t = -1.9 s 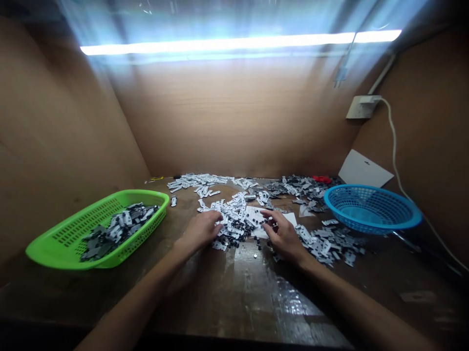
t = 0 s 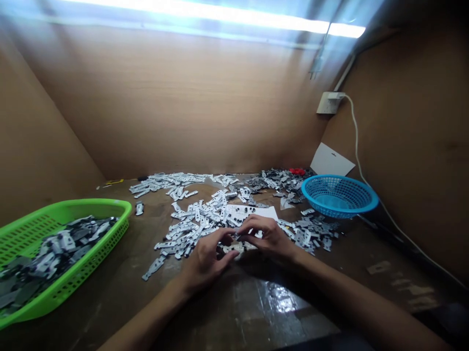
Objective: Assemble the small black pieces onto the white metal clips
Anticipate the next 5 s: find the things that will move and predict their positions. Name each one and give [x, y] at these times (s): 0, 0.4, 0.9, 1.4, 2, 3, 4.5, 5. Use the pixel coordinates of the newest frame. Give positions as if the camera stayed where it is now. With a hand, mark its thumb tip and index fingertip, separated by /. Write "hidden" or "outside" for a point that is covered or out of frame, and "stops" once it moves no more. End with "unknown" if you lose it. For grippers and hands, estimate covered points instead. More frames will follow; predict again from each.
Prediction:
white metal clip: [233, 237] [215, 227] [222, 240] [232, 238] [231, 242] [232, 239] [231, 241] [232, 247]
left hand: [234, 251]/[238, 235] [217, 231]/[217, 219] [221, 233]/[219, 229] [229, 242]/[224, 239] [231, 246]/[226, 242] [230, 244]/[224, 239] [224, 240]/[221, 248] [228, 247]/[226, 256]
right hand: [245, 239]/[238, 235] [241, 244]/[232, 238] [244, 239]/[239, 235] [248, 230]/[245, 230] [242, 237]/[242, 237] [242, 231]/[246, 243] [252, 223]/[251, 225] [242, 240]/[234, 224]

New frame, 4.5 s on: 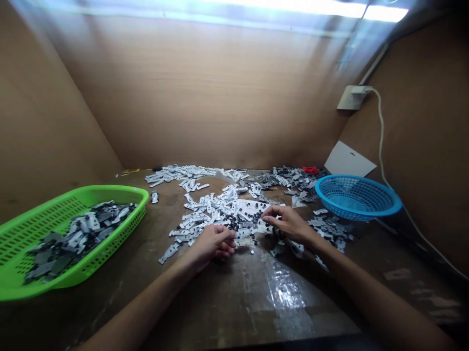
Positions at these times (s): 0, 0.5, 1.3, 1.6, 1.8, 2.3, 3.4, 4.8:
left hand: [237, 232]/[234, 240] [241, 239]/[238, 247] stops
right hand: [265, 218]/[264, 220] [255, 233]/[248, 218] [252, 237]/[244, 225] [257, 236]/[252, 234] [252, 244]/[245, 239] [249, 250]/[245, 247] [250, 251]/[242, 244] [255, 245]/[257, 242]

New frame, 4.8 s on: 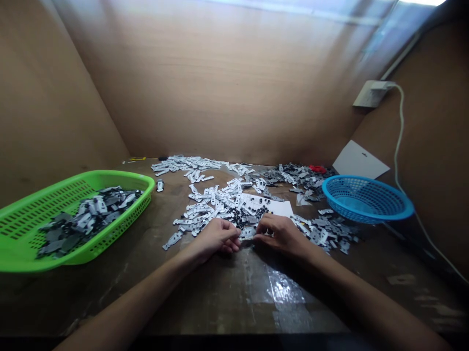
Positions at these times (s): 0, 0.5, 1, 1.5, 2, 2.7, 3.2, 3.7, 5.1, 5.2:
white metal clip: [247, 234] [246, 234] [249, 231] [251, 232] [251, 232] [251, 233] [249, 232] [249, 227] [244, 223] [244, 222]
white metal clip plate: hidden hidden hidden [280, 197] [280, 203] [258, 227] [256, 224] [250, 223] [245, 220] [244, 220]
left hand: [244, 232]/[239, 239] [243, 231]/[238, 238] [244, 229]/[239, 238] [246, 229]/[241, 237] [247, 230]/[241, 238] [247, 229]/[240, 239] [245, 229]/[239, 237] [244, 225]/[238, 232] [239, 224]/[241, 227] [238, 224]/[240, 227]
right hand: [258, 239]/[260, 236] [260, 237]/[258, 231] [300, 212]/[297, 211] [288, 204]/[283, 199] [277, 205]/[273, 209] [261, 226]/[261, 226] [258, 225]/[258, 223] [260, 221]/[259, 220] [264, 239]/[260, 241] [263, 235]/[259, 236]

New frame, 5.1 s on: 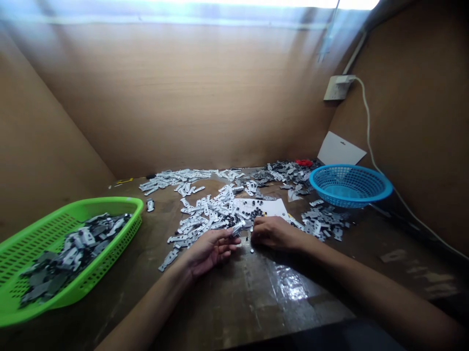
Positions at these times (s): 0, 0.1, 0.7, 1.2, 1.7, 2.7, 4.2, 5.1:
right hand: [259, 242]/[255, 244] [258, 238]/[253, 239] [252, 222]/[249, 222] [250, 227]/[248, 228] [249, 227]/[248, 227] [250, 229]/[248, 230] [247, 232]/[248, 219] [247, 230]/[252, 236]

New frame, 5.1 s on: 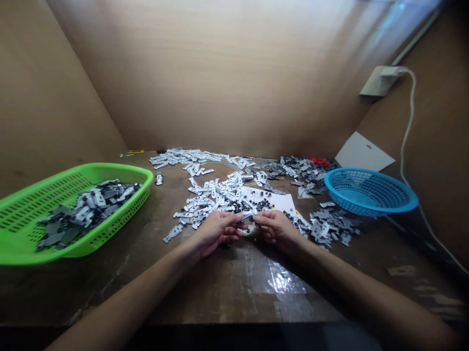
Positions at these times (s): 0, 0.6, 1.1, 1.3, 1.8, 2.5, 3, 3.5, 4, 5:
left hand: [243, 215]/[247, 222] [244, 216]/[248, 222] [243, 216]/[246, 223] [243, 216]/[245, 224] [249, 221]/[248, 224] [251, 221]/[251, 224] [251, 224]/[252, 225] [252, 225]/[252, 225] [250, 220]/[247, 216] [167, 187]/[166, 177]
right hand: [256, 218]/[260, 225] [256, 217]/[257, 223] [256, 221]/[254, 220] [261, 215]/[255, 214] [257, 217]/[256, 222] [257, 219]/[254, 220] [257, 221]/[253, 221] [257, 220]/[257, 225] [262, 216]/[259, 218] [272, 207]/[266, 197]

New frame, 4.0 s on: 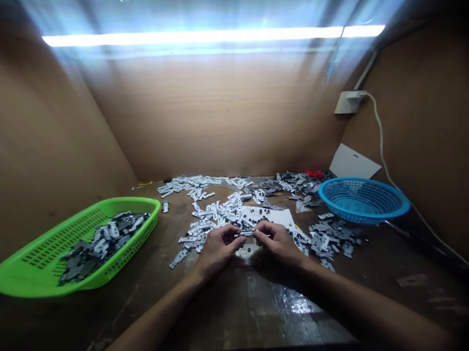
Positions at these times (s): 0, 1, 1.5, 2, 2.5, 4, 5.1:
white metal clip: hidden hidden hidden [243, 244] [244, 256] [246, 241] [249, 247]
left hand: [246, 238]/[244, 234] [172, 214]/[171, 205] [227, 230]/[231, 226] [241, 243]/[243, 240] [243, 246]/[241, 249] [242, 239]/[240, 246] [244, 245]/[242, 252]
right hand: [257, 233]/[255, 236] [266, 224]/[260, 215] [259, 234]/[254, 228] [255, 236]/[251, 236] [262, 230]/[258, 227] [255, 242]/[256, 241] [265, 226]/[262, 225]

